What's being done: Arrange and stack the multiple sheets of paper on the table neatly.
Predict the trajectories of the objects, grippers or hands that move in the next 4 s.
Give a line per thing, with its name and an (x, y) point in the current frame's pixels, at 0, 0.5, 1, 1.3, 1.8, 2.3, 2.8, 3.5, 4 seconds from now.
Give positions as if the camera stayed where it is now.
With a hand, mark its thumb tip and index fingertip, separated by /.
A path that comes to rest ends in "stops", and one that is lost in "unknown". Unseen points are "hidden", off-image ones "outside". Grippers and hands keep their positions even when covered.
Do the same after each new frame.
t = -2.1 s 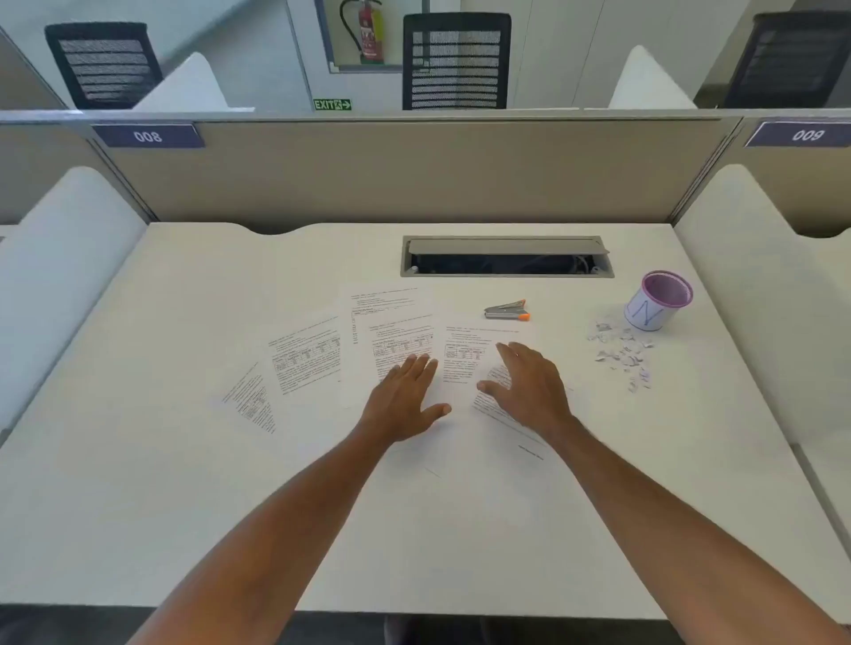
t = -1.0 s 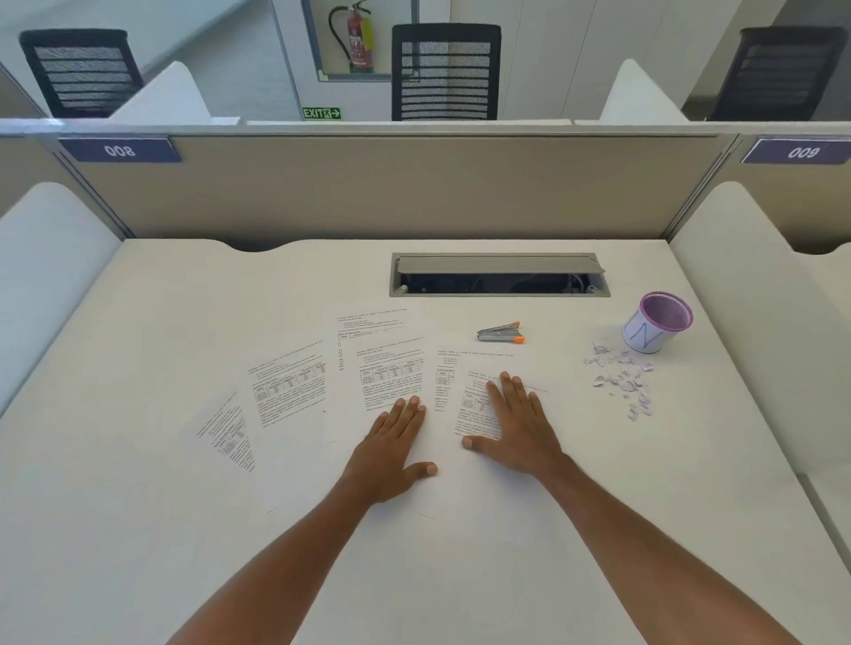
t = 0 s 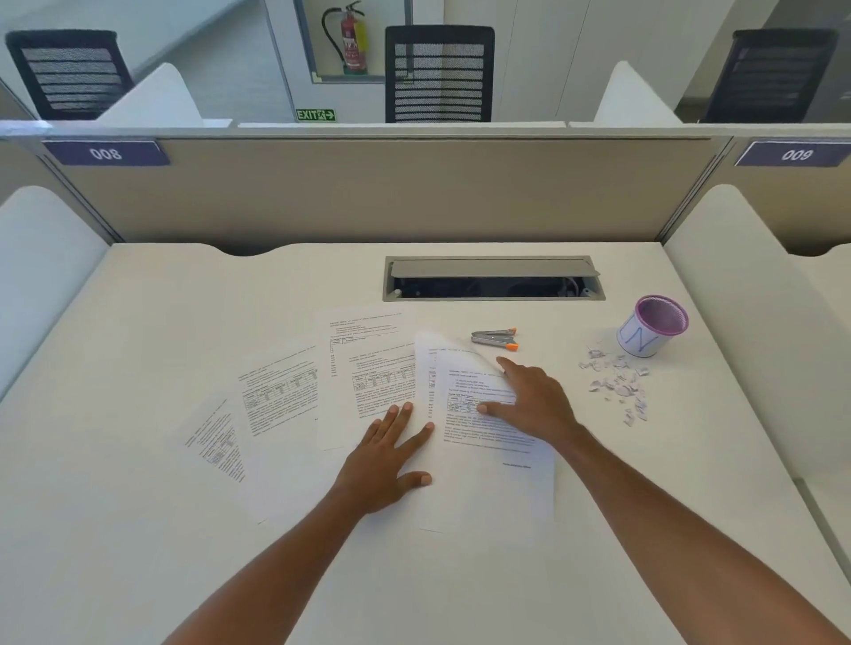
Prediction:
printed paper sheet: (492, 450) (490, 447) (490, 447) (495, 417) (486, 380) (490, 381) (435, 394) (420, 419) (416, 415)
printed paper sheet: (445, 402) (445, 402) (444, 392) (457, 320) hidden hidden hidden hidden hidden
printed paper sheet: (386, 406) (386, 406) (386, 406) (386, 406) (386, 406) (386, 406) (386, 406) (386, 406) (334, 416)
left hand: (432, 470)/(430, 417) (431, 472)/(428, 417) (435, 471)/(412, 407) (439, 389)/(399, 358) (441, 360)/(432, 340) (444, 367)/(443, 343) (382, 380)/(371, 366) (370, 449)/(355, 406) (370, 449)/(354, 407)
right hand: (478, 406)/(502, 360) (511, 381)/(532, 376) (508, 424)/(510, 401) (517, 401)/(521, 374) (508, 379)/(519, 346) (505, 389)/(514, 355) (488, 409)/(489, 400) (460, 429)/(474, 409) (443, 413)/(462, 402)

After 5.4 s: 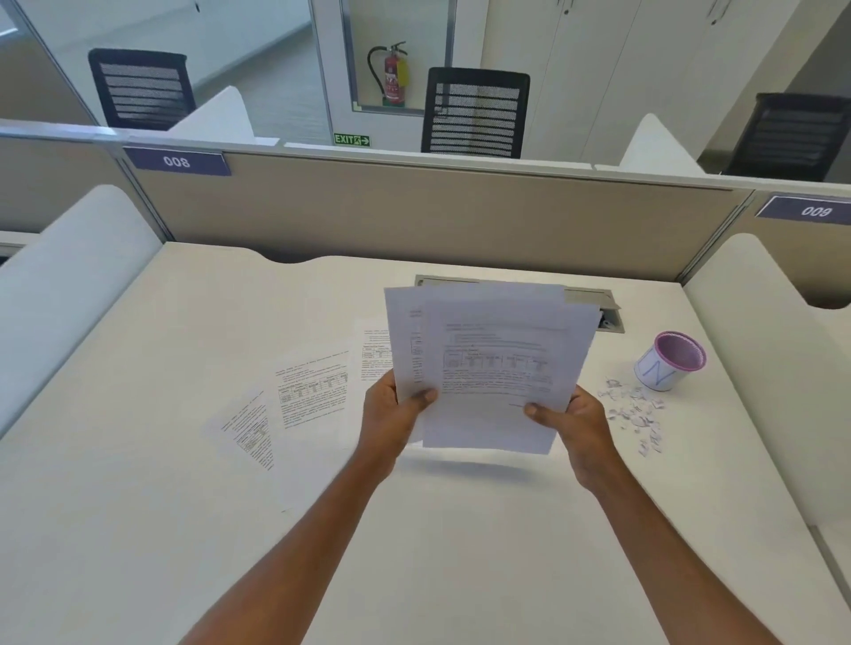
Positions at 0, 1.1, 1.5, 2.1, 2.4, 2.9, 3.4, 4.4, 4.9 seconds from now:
printed paper sheet: (497, 378) (491, 405) (492, 410) (445, 387) (422, 390) (399, 390) (400, 391) (470, 399) (492, 397)
printed paper sheet: (375, 375) (375, 375) (375, 375) (375, 375) (375, 375) (375, 375) (396, 376) (437, 377) (473, 374)
printed paper sheet: (316, 419) (316, 419) (316, 419) (316, 419) (316, 419) (316, 419) (312, 416) (375, 426) (410, 437)
printed paper sheet: (251, 438) (251, 438) (251, 438) (251, 438) (251, 438) (251, 438) (251, 438) (322, 429) (346, 431)
left hand: (433, 395)/(427, 370) (457, 406)/(450, 379) (454, 412)/(451, 386) (414, 394)/(405, 379) (377, 386)/(365, 373) (352, 434)/(338, 396) (353, 444)/(343, 405) (418, 462)/(403, 417) (450, 393)/(427, 371)
right hand: (524, 411)/(531, 383) (511, 424)/(521, 390) (510, 435)/(515, 401) (509, 444)/(507, 434) (489, 450)/(486, 439) (452, 433)/(447, 423) (439, 425)/(447, 417) (514, 444)/(518, 435) (539, 453)/(543, 442)

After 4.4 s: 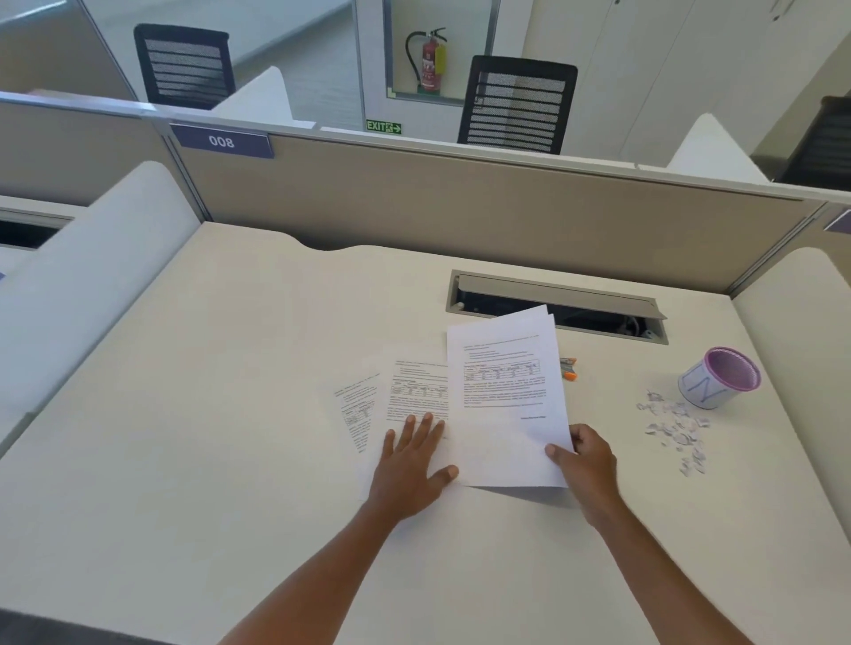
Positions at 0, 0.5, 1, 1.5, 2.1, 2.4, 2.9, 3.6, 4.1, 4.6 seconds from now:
printed paper sheet: (508, 403) (534, 403) (540, 413) (548, 410) (533, 413) (491, 384) (452, 427) stops
printed paper sheet: (503, 386) (532, 384) hidden hidden hidden hidden hidden hidden hidden hidden
printed paper sheet: (415, 426) (463, 445) (463, 445) (463, 445) (463, 445) (463, 445) hidden hidden hidden hidden
printed paper sheet: (359, 423) (391, 430) (391, 430) (391, 430) (391, 430) (391, 430) (391, 430) (391, 430) (386, 439) (393, 451)
left hand: (451, 463)/(437, 416) (492, 397)/(467, 372) (505, 393)/(494, 366) (503, 383)/(496, 365) (490, 402)/(483, 378) (456, 379)/(449, 364) (390, 421)/(397, 406) (391, 469)/(396, 434) (390, 468)/(396, 429) (374, 465)/(370, 417)
right hand: (552, 454)/(556, 444) (580, 465)/(585, 454) (568, 443)/(578, 419) (569, 418)/(590, 395) (548, 435)/(564, 410) (547, 443)/(552, 430) (500, 478)/(503, 466) (484, 474)/(495, 467) (496, 470)/(494, 447) (518, 454)/(505, 429)

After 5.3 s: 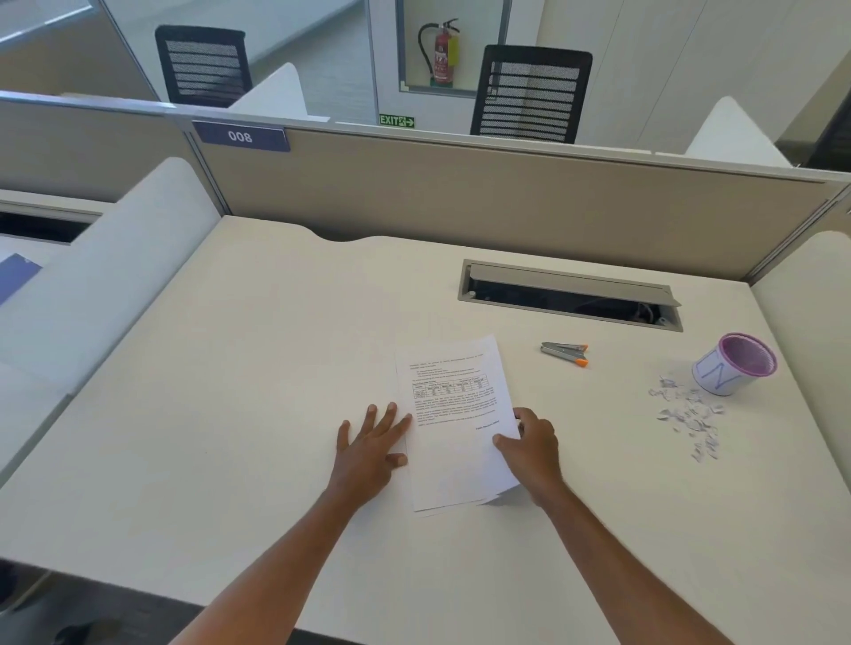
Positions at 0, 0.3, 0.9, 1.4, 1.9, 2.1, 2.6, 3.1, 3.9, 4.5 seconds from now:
printed paper sheet: (459, 423) (460, 422) (471, 410) (532, 368) (543, 394) (543, 397) (516, 372) (511, 339) (539, 399) (539, 392)
left hand: (400, 449)/(406, 407) (399, 452)/(405, 410) (412, 407)/(386, 389) (482, 366)/(481, 350) (499, 378)/(497, 358) (501, 381)/(497, 359) (477, 365)/(476, 353) (476, 362)/(466, 341) (468, 375)/(470, 367) (462, 383)/(465, 371)
right hand: (502, 438)/(506, 417) (495, 418)/(508, 403) (518, 423)/(515, 407) (571, 406)/(576, 379) (565, 406)/(579, 381) (561, 412)/(574, 386) (569, 436)/(573, 420) (570, 394)/(579, 374) (610, 408)/(620, 391) (594, 413)/(605, 395)

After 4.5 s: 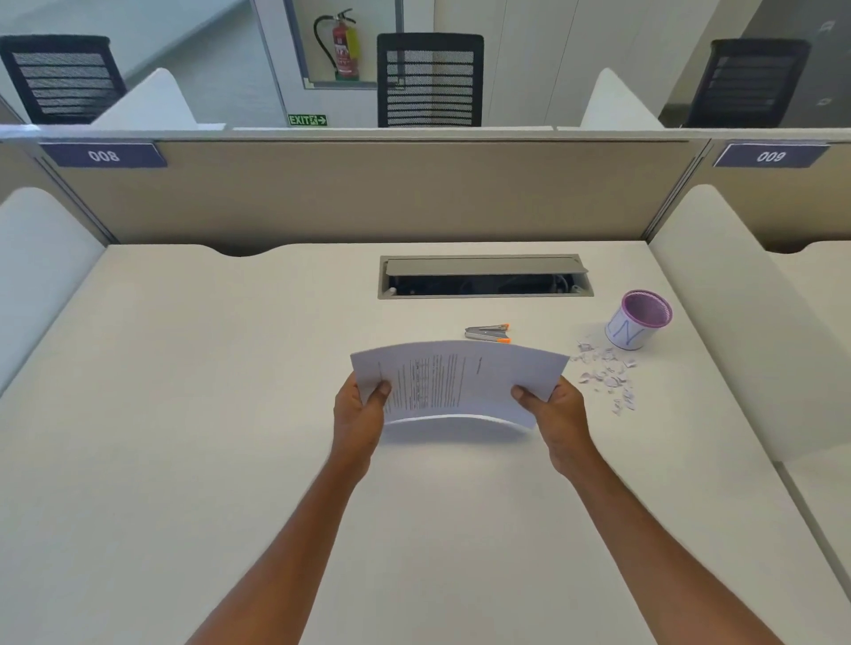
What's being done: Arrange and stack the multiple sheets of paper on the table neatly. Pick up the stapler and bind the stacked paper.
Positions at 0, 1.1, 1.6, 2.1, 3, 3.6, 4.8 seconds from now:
printed paper sheet: (459, 380) (461, 372) (470, 364) (466, 382) (461, 381) (459, 402) (500, 435)
left hand: (382, 385)/(384, 372) (374, 366)/(390, 365) (418, 345)/(404, 327) (418, 377)/(420, 365) (412, 385)/(414, 370) (416, 397)/(423, 384) (443, 385)/(451, 387)
right hand: (512, 391)/(521, 371) (504, 371)/(514, 317) (509, 357)/(512, 331) (498, 396)/(503, 370) (488, 396)/(497, 370) (507, 398)/(508, 384) (538, 422)/(541, 410)

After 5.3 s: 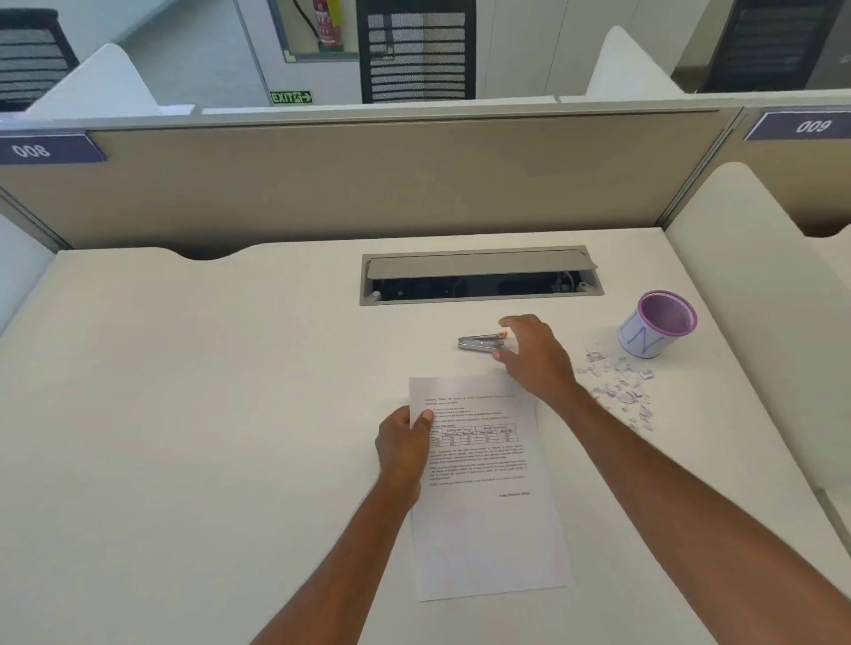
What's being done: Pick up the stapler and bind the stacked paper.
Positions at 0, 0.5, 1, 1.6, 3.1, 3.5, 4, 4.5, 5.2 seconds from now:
printed paper sheet: (483, 479) (478, 482) (476, 491) (478, 505) (477, 508) stops
grey and orange stapler: (483, 342) (481, 346) (488, 334) (461, 374) (443, 403) (441, 400) (451, 352) (465, 362) (463, 367)
left hand: (424, 413)/(432, 416) (421, 414)/(429, 421) (424, 420)/(432, 425) (428, 426)/(435, 430) (430, 431)/(432, 443) (430, 430)/(431, 442) (428, 429)/(432, 440) (429, 430)/(431, 442) (431, 437)/(436, 443)
right hand: (497, 354)/(501, 327) (500, 353)/(496, 342) (483, 333)/(490, 323) (456, 402)/(445, 375) (445, 424)/(439, 403) (440, 422)/(442, 404) (451, 377)/(439, 357) (460, 377)/(458, 353) (463, 387)/(465, 372)

